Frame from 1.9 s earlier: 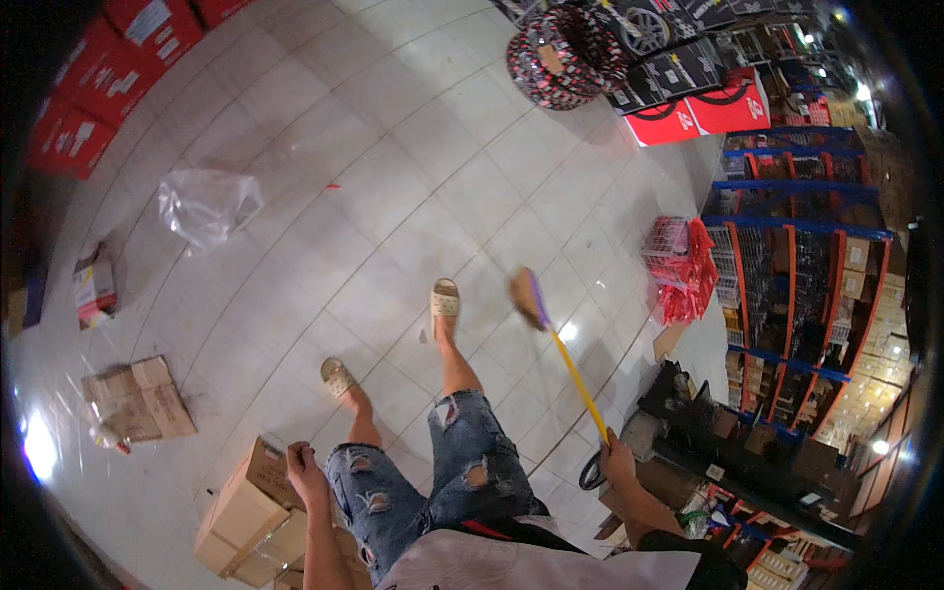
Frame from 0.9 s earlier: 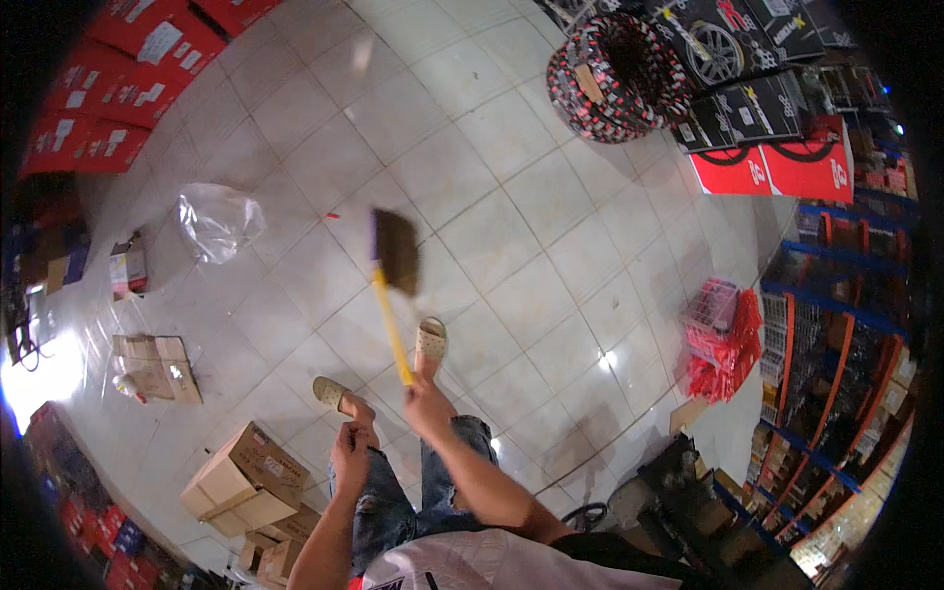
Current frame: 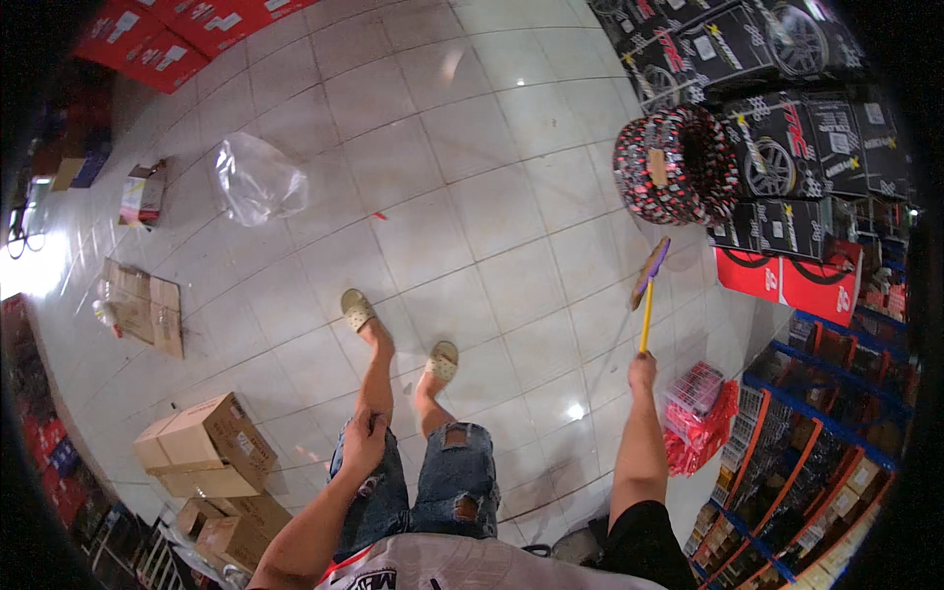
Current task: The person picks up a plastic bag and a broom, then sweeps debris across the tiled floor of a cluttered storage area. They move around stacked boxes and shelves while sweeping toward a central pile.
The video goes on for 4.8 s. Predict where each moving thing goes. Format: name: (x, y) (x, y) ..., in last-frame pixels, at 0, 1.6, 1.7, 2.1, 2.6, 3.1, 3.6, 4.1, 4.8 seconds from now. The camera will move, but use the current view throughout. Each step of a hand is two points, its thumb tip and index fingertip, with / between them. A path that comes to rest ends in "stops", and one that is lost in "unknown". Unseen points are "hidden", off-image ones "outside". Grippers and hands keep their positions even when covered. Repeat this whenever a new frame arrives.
broom with yellow handle and purple head: (651, 292) (360, 134) (336, 135) (431, 73) (496, 60) (263, 80) (594, 9) outside outside
left hand: (378, 417)/(376, 415) (363, 241)/(365, 240) (359, 231)/(361, 231) (319, 197)/(322, 198) (288, 163)/(291, 162) (259, 182)/(262, 181) (302, 117)/(304, 116) (388, 9)/(390, 10) (396, 47)/(398, 51)
right hand: (635, 354)/(636, 355) (387, 210)/(391, 212) (376, 200)/(378, 202) (555, 141)/(551, 136) (512, 99)/(512, 112) (347, 98)/(348, 100) (636, 41)/(640, 42) outside outside

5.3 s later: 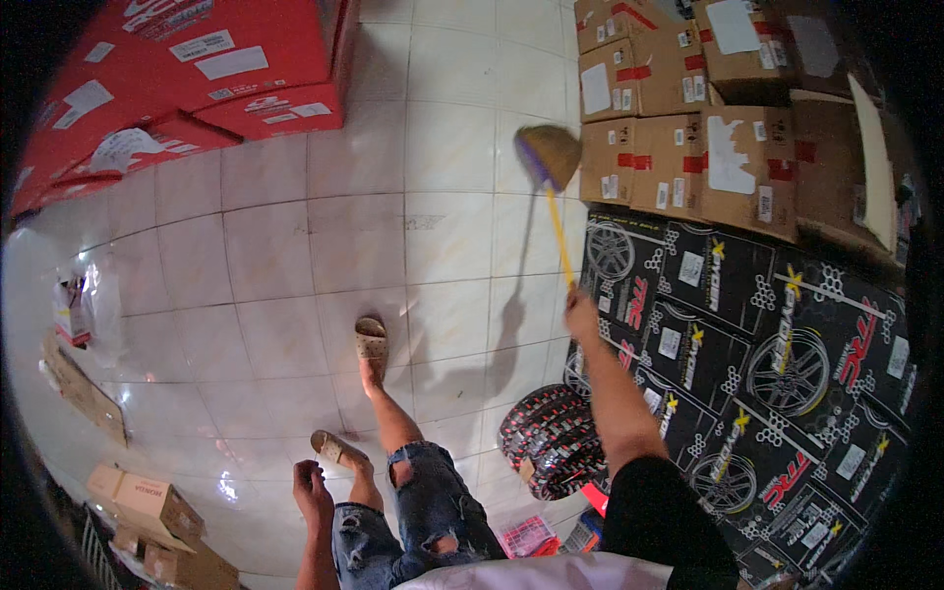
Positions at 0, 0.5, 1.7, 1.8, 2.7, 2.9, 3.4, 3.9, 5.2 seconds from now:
broom with yellow handle and purple head: (553, 206) (572, 229) (285, 348) (193, 345) (147, 307) (69, 345) hidden (111, 449) (186, 539)
clear plastic bag: (97, 288) (97, 288) (97, 288) (97, 288) (97, 288) (97, 288) (31, 342) (35, 370) (35, 370)
small white and red carton: (71, 310) (71, 310) (71, 310) (71, 310) (71, 310) (71, 310) (33, 363) hidden hidden
left hand: (314, 471)/(316, 468) (311, 480)/(312, 476) (229, 500)/(231, 496) (224, 505)/(226, 501) (222, 523)/(224, 520) (216, 524)/(219, 522) (160, 501)/(164, 499) (172, 504)/(175, 504) (218, 540)/(220, 539)
right hand: (566, 290)/(569, 290) (615, 381)/(618, 365) (317, 402)/(321, 409) (233, 414)/(240, 416) (163, 315)/(164, 328) (85, 351)/(88, 357) (32, 343)/(38, 348) (71, 430)/(80, 427) (131, 499)/(141, 504)

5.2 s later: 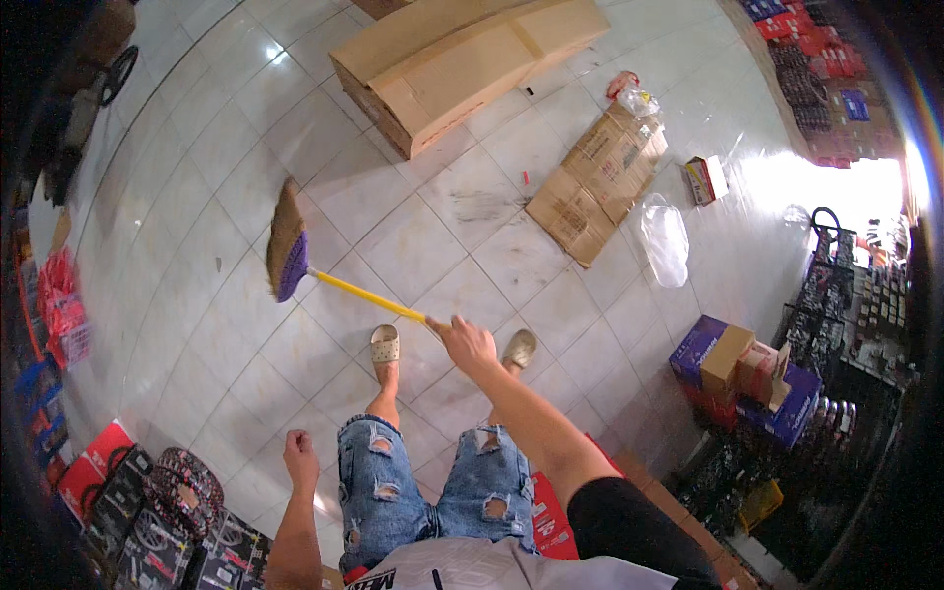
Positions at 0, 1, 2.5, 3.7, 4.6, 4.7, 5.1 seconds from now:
broom with yellow handle and purple head: (332, 280) (689, 216) (718, 231) (698, 210) (662, 104) (690, 116) (721, 142)
flattened cardboard sheet: (597, 181) (690, 144) (722, 135) (724, 116) stops
crumpled clear wrapper with yellow label: (637, 100) (692, 99) (732, 100) (713, 61) stops
crumpled red plastic wrapper: (621, 84) (621, 84) (621, 84) (621, 84) (608, 84) (642, 81) (729, 144)
left hand: (304, 436)/(303, 435) (489, 449)/(487, 450) (570, 408)/(566, 408) (565, 384)/(561, 385) (683, 251)/(678, 254) (683, 239)/(679, 241) (680, 206)/(674, 208)
right hand: (452, 339)/(434, 319) (720, 269)/(720, 264) (760, 270)/(760, 271) (768, 258)/(759, 251) (719, 146)/(710, 141) (740, 163)/(734, 159) (776, 218)/(771, 213)

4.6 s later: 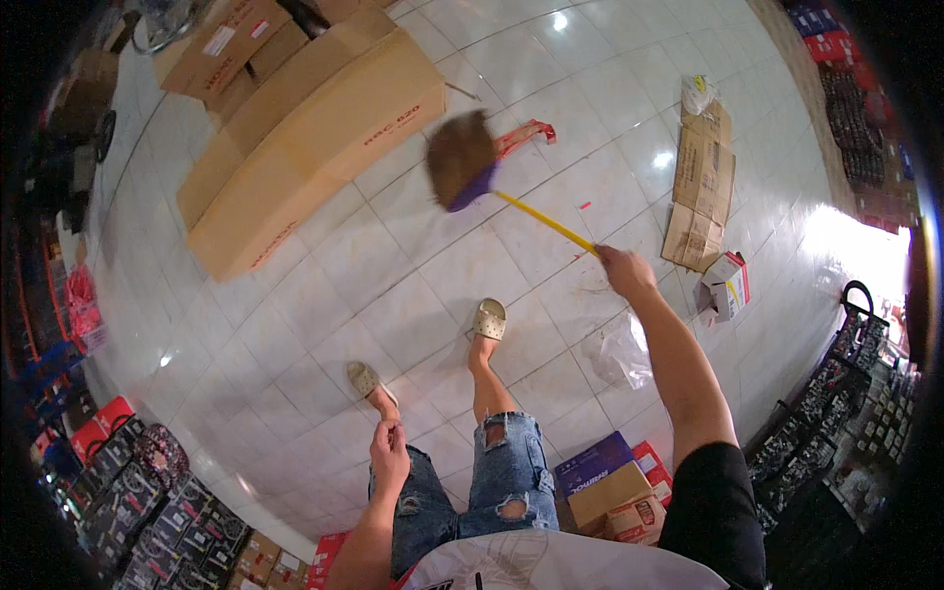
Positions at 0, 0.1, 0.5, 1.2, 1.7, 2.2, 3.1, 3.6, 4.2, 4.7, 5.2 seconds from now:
broom with yellow handle and purple head: (509, 199) (573, 208) (622, 251) (652, 229) outside (697, 113) (745, 91) outside outside outside outside
crumpled red plastic wrapper: (524, 136) (579, 128) (701, 223) (701, 223) (701, 223) (701, 223) (701, 223) (701, 223) hidden hidden hidden
left hand: (398, 430)/(398, 428) (400, 419)/(400, 418) (379, 394)/(378, 393) (313, 295)/(311, 296) (267, 276)/(267, 276) (311, 238)/(312, 240) (421, 146)/(417, 152) outside outside outside unknown
right hand: (605, 262)/(597, 251) (647, 289)/(644, 278) (676, 390)/(673, 378) (717, 348)/(719, 342) (488, 38)/(489, 34) (764, 223)/(760, 217) (800, 156)/(798, 163) outside outside outside unknown

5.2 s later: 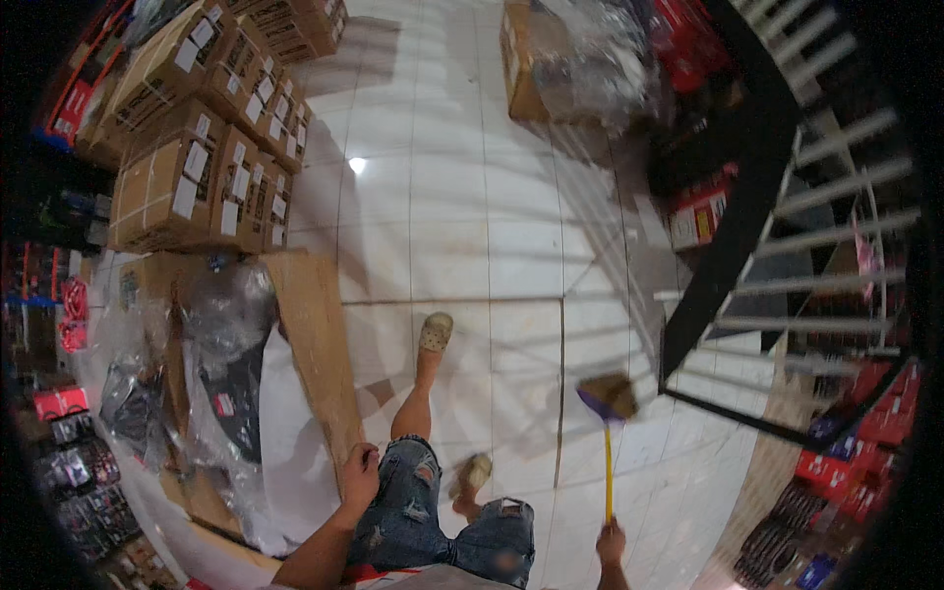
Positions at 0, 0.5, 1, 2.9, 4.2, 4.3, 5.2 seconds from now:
broom with yellow handle and purple head: (608, 440) (359, 171) (418, 200) (489, 127) (656, 224) (655, 209) (647, 268)
left hand: (376, 451)/(375, 449) (340, 366)/(341, 367) (158, 173)/(156, 176) (144, 199)/(135, 201) (387, 190)/(384, 191) (402, 180)/(401, 185) (403, 195)/(399, 199)
right hand: (603, 523)/(609, 514) (460, 231)/(456, 217) (518, 213)/(519, 205) (576, 192)/(579, 182) (652, 320)/(658, 315) (656, 287)/(657, 286) (623, 332)/(627, 332)

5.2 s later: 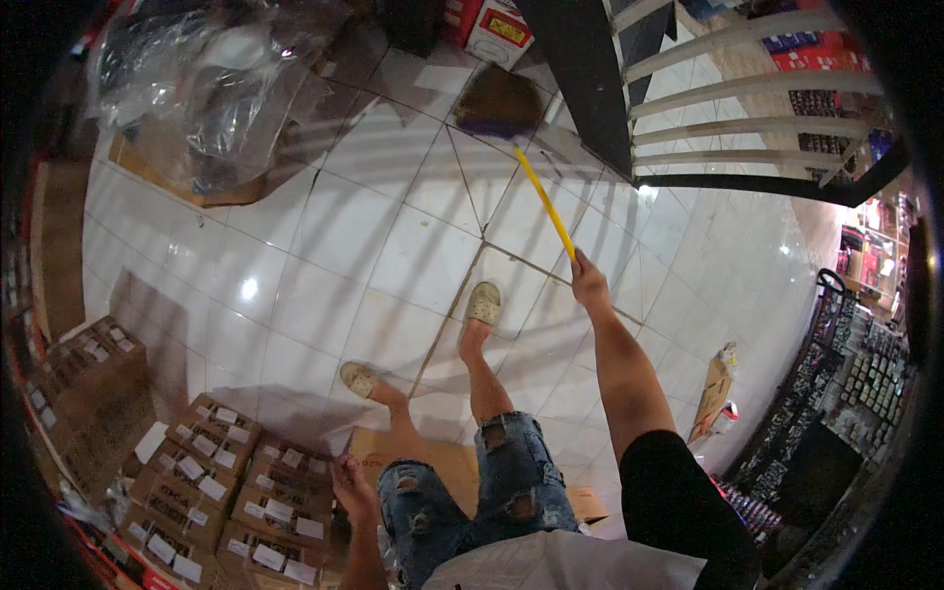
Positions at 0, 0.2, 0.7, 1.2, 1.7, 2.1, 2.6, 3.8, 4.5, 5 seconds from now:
broom with yellow handle and purple head: (527, 167) (566, 219) (532, 141) (533, 161) (556, 81) (524, 195) (471, 269) (475, 340) (574, 369) (702, 379)
left hand: (350, 464)/(350, 460) (362, 463)/(365, 460) (389, 454)/(390, 451) (425, 440)/(425, 435) (423, 437)/(422, 432) (424, 429)/(425, 425) (353, 454)/(355, 450) (390, 444)/(389, 438) (445, 464)/(441, 459) (511, 400)/(506, 397)
right hand: (574, 262)/(576, 248) (604, 323)/(610, 307) (536, 259)/(537, 252) (517, 261)/(520, 257) (553, 117)/(554, 117) (542, 308)/(548, 297) (528, 433)/(538, 407) (517, 483)/(524, 470) (625, 411)/(620, 405) (703, 427)/(702, 423)

